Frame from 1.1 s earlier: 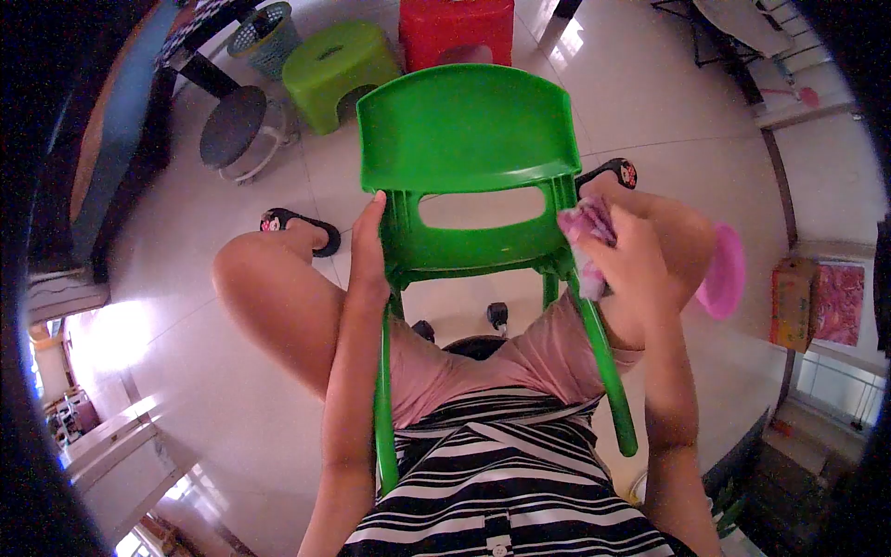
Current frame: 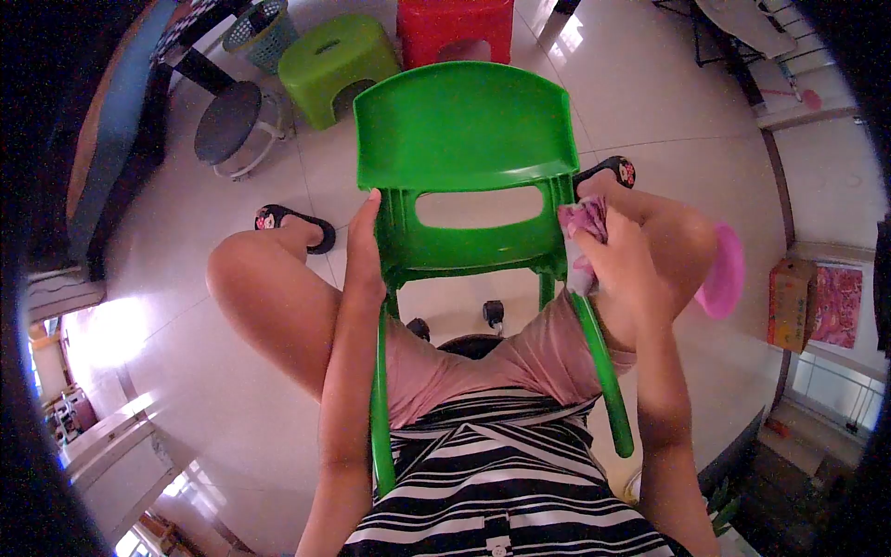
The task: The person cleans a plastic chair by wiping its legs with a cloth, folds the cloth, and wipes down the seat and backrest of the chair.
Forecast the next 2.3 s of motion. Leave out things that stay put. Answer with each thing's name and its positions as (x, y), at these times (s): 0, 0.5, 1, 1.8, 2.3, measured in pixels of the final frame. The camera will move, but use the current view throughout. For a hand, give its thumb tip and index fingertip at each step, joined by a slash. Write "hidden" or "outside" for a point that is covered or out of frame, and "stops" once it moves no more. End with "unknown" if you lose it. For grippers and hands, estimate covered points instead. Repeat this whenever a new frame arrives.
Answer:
pink patterned cloth: (583, 233) (589, 225) (562, 204) (583, 256) (573, 234)
right hand: (580, 226)/(592, 221) (578, 214)/(592, 211) (550, 201)/(570, 195) (577, 256)/(591, 240) (562, 249)/(591, 218)

